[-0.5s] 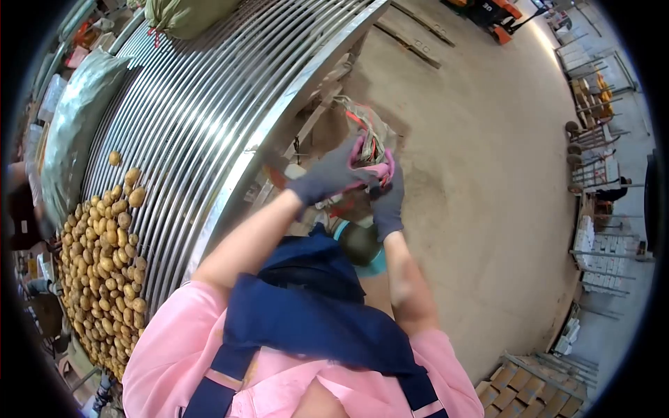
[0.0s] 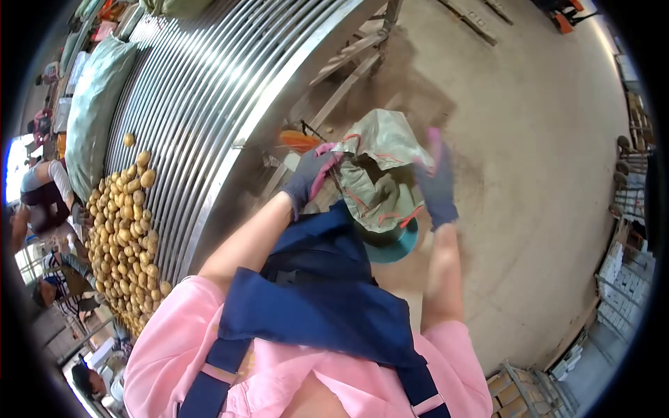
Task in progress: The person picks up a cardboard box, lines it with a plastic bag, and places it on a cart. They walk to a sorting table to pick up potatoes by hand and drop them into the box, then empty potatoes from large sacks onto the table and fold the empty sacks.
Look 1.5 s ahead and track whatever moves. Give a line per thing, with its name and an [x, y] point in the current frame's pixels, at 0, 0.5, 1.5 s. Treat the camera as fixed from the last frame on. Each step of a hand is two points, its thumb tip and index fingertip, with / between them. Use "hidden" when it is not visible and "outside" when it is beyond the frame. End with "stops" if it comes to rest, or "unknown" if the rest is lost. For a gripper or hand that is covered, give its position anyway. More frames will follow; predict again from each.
empty green woven sack: [378, 172] [364, 188] [354, 176]
left hand: [340, 154]/[342, 150] [340, 192]/[336, 189] [320, 155]/[325, 166]
right hand: [411, 160]/[433, 133] [368, 155]/[352, 144] [320, 132]/[322, 128]

